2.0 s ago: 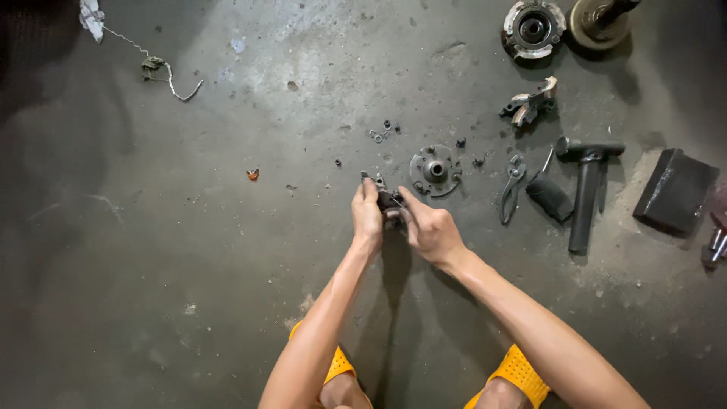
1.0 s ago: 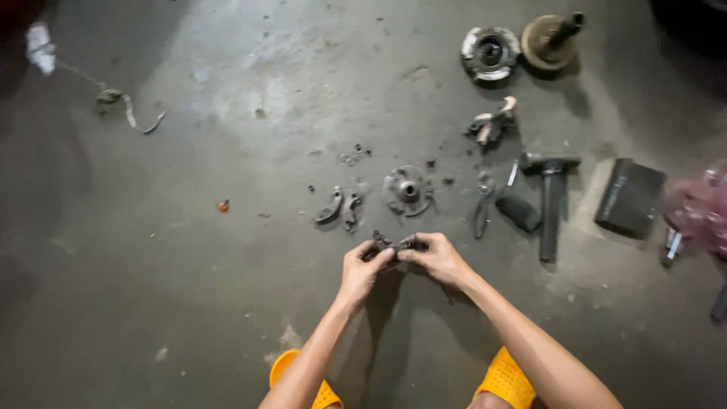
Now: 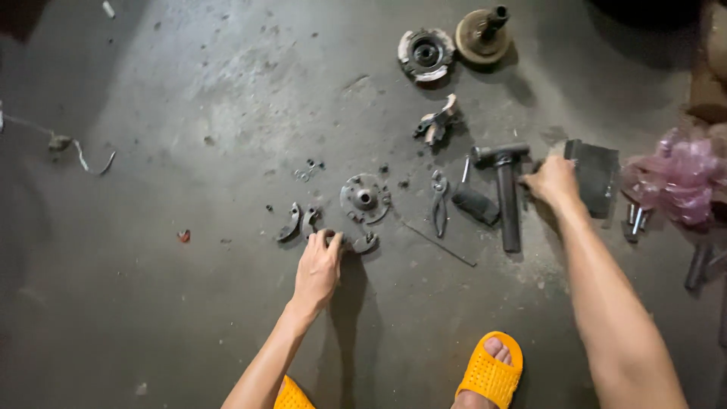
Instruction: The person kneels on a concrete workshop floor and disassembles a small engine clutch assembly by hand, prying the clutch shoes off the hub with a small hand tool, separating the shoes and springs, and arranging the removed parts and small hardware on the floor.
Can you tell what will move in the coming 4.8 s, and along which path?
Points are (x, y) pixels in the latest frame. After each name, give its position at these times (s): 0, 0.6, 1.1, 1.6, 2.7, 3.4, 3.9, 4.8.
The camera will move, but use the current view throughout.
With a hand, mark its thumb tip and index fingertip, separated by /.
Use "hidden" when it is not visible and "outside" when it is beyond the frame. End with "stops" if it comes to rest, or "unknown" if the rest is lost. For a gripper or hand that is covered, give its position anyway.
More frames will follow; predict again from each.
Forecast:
worn dark clutch shoe: (359, 244) (352, 241) (360, 246) (362, 247) (373, 247) (370, 252) (369, 251) (374, 254)
pointed metal prying tool: (532, 173) (525, 182) (529, 181) (409, 252) (392, 244) (387, 256) (401, 260) (389, 256)
left hand: (340, 251)/(342, 236) (330, 243)/(322, 232) (347, 241)/(337, 236) (350, 242)/(337, 236) (357, 245)/(345, 244) (358, 241)/(351, 237) (358, 241)/(349, 241) (363, 246)/(353, 240)
right hand: (524, 183)/(540, 177) (530, 175)/(557, 187) (532, 202)/(548, 200) (420, 268)/(418, 260) (410, 250)/(408, 253) (402, 268)/(397, 258) (409, 273)/(401, 259) (400, 268)/(398, 259)

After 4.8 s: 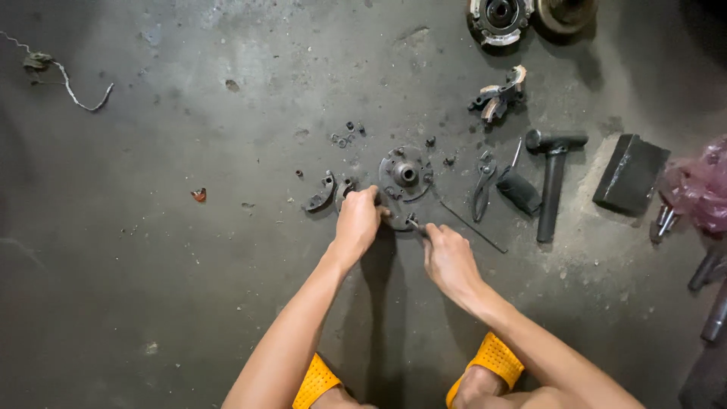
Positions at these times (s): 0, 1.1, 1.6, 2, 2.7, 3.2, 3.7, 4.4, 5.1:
worn dark clutch shoe: (399, 224) (391, 221) (390, 212) (386, 212) (383, 201) (376, 208) (383, 204) (350, 204) (346, 202)
pointed metal prying tool: (420, 229) (414, 224) (418, 217) (413, 219) (421, 246) (438, 257) stops
small clutch spring: hidden hidden hidden hidden hidden hidden (389, 203) (426, 88) (391, 99)
left hand: (387, 214)/(377, 206) (378, 216)/(369, 212) (377, 210)/(366, 209) (372, 207)/(362, 207) (358, 193)/(355, 186) (365, 198)/(365, 195) (371, 197)/(369, 189) (354, 201)/(353, 193) (350, 208)/(344, 196)
right hand: (428, 243)/(426, 233) (421, 237)/(417, 227) (423, 225)/(417, 221) (420, 227)/(413, 220) (415, 236)/(415, 227) (386, 205)/(387, 186) (396, 197)/(389, 191) (423, 102)/(417, 86) (474, 220)/(479, 208)

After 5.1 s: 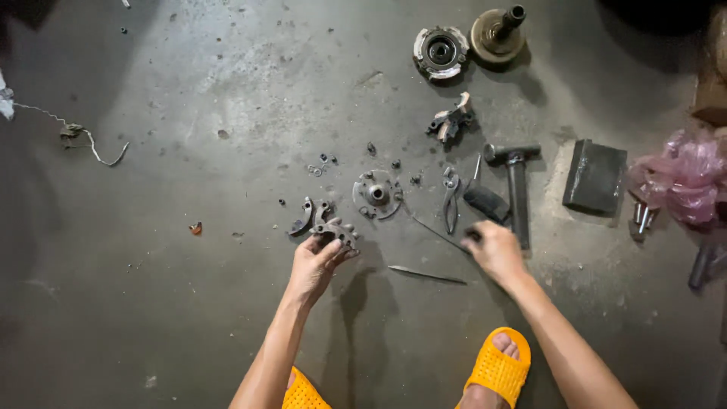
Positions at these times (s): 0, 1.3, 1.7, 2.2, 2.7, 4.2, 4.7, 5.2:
worn dark clutch shoe: (303, 218) (290, 215) (299, 219) (315, 207) hidden hidden hidden hidden
worn dark clutch shoe: (337, 235) (336, 245) (365, 261) (368, 262) (328, 213) hidden hidden hidden
small dark rag: hidden hidden hidden hidden hidden hidden (664, 115) (549, 158)
left hand: (342, 240)/(336, 230) (298, 219)/(298, 209) (306, 216)/(308, 214) (330, 214)/(322, 208) (297, 245)/(285, 226) (358, 214)/(357, 203) unknown
right hand: (468, 244)/(471, 232) (355, 236)/(341, 234) (382, 262)/(377, 247) (378, 267)/(376, 253) (342, 216)/(341, 202) (592, 191)/(611, 173) (675, 83)/(691, 73) (612, 128)/(616, 127)

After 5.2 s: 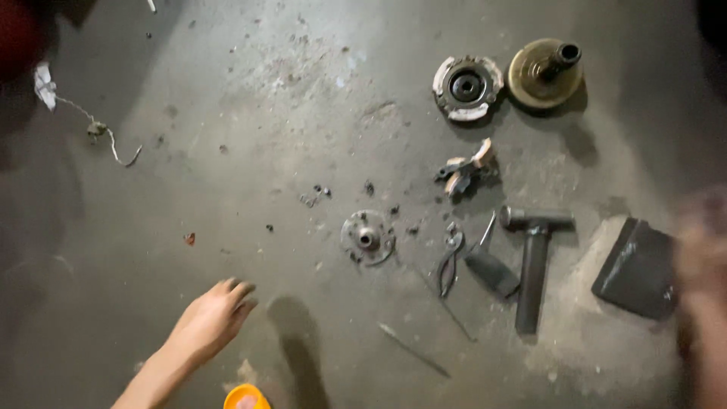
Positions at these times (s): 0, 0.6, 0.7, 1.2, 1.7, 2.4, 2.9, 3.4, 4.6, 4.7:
round clutch hub plate: (368, 237) (345, 265) (342, 266) (340, 268) (328, 269) (317, 268) (320, 261) stops
clutch shoe with pale lining: (476, 162) (476, 162) (476, 162) (476, 162) (476, 162) (476, 162) (413, 255) (339, 283) hidden hidden
clutch shoe with pale lining: (457, 182) (457, 182) (457, 182) (457, 182) (457, 182) (457, 182) (457, 182) (457, 182) (447, 205) (447, 202)
small dark rag: (594, 219) (360, 273) (363, 271) (357, 290) (346, 288) outside stops
left hand: (252, 305)/(252, 292) (345, 272)/(348, 259) (343, 276)/(346, 262) (342, 275)/(348, 260) (334, 280)/(336, 266) (319, 282)/(320, 265) (323, 273)/(322, 257) (327, 270)/(327, 255) (324, 274)/(318, 248) (324, 271)/(315, 248)
right hand: (660, 220)/(664, 220) (369, 297)/(362, 286) (364, 300)/(357, 290) (354, 297)/(354, 285) (349, 292)/(353, 286) (485, 187)/(465, 165) (423, 251)/(425, 242) (344, 283)/(346, 261) (468, 202)/(458, 189) (470, 198)/(468, 190)

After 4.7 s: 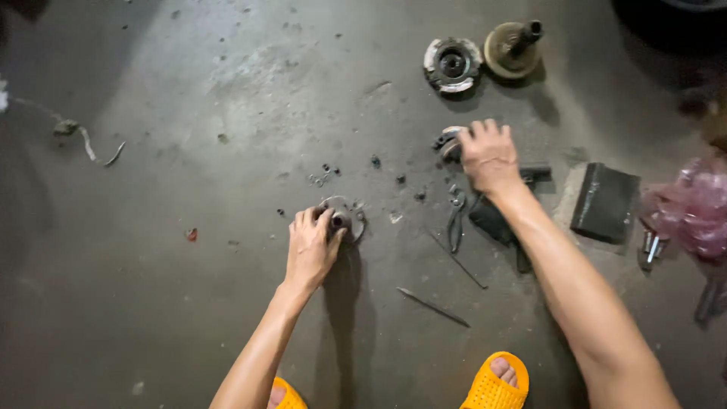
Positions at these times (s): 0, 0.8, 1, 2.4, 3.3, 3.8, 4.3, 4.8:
clutch shoe with pale lining: (457, 147) (370, 270) (356, 227) (303, 260) stops
clutch shoe with pale lining: (448, 136) (448, 136) (448, 136) (433, 161) (362, 215) (336, 213) (354, 211) (354, 211)
left hand: (344, 233)/(333, 211) (362, 267)/(362, 259) (342, 231)/(331, 214) (339, 230)/(338, 229) (337, 232)/(335, 220) (336, 234)/(324, 214) (345, 232)/(318, 202) (332, 265)/(319, 243)
right hand: (465, 149)/(465, 141) (380, 277)/(379, 256) (369, 230)/(366, 207) (432, 166)/(436, 145) (361, 236)/(355, 210) (362, 245)/(369, 213) (379, 230)/(370, 198) (376, 229)/(366, 194)

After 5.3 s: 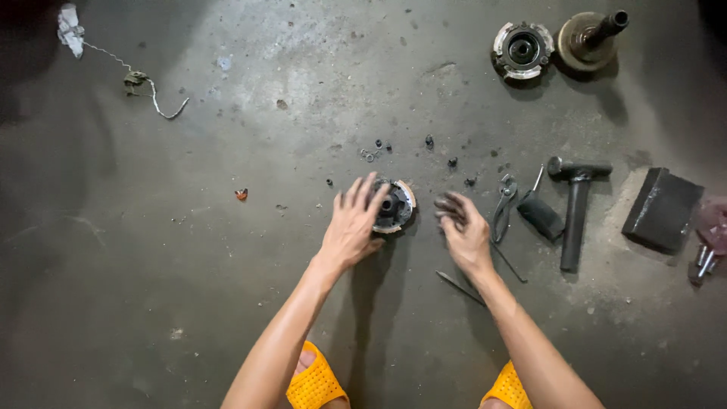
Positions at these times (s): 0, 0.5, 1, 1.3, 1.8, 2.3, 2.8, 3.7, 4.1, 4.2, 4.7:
round clutch hub plate: (389, 206) (361, 194) (330, 212) (333, 218) (350, 223) (389, 215) (394, 203) (414, 197) (406, 197) stops
clutch shoe with pale lining: (377, 191) hidden hidden hidden hidden hidden (380, 189) (397, 186) stops
clutch shoe with pale lining: (387, 226) hidden hidden hidden hidden hidden (402, 223) (418, 216) (412, 216) stops
clutch shoe with pale lining: (407, 198) hidden hidden hidden hidden hidden (410, 190) (430, 188) (421, 184) (420, 185) (429, 193)
left hand: (369, 234)/(388, 182) (360, 218)/(364, 170) (285, 209)/(318, 190) (290, 211)/(317, 201) (316, 209)/(348, 196) (393, 238)/(401, 192) (393, 236)/(370, 183) (401, 221)/(379, 174) (408, 230)/(388, 175) (407, 229)/(388, 178) (388, 216)/(385, 180)
right hand: (444, 220)/(445, 192) (441, 237)/(441, 216) (436, 243)/(434, 224) (434, 246)/(431, 230) (432, 248)/(428, 235) (442, 259)/(439, 245) (452, 243)/(447, 231) (427, 170)/(442, 161) (416, 194)/(433, 184) (416, 190)/(432, 182) (400, 142)/(409, 132)

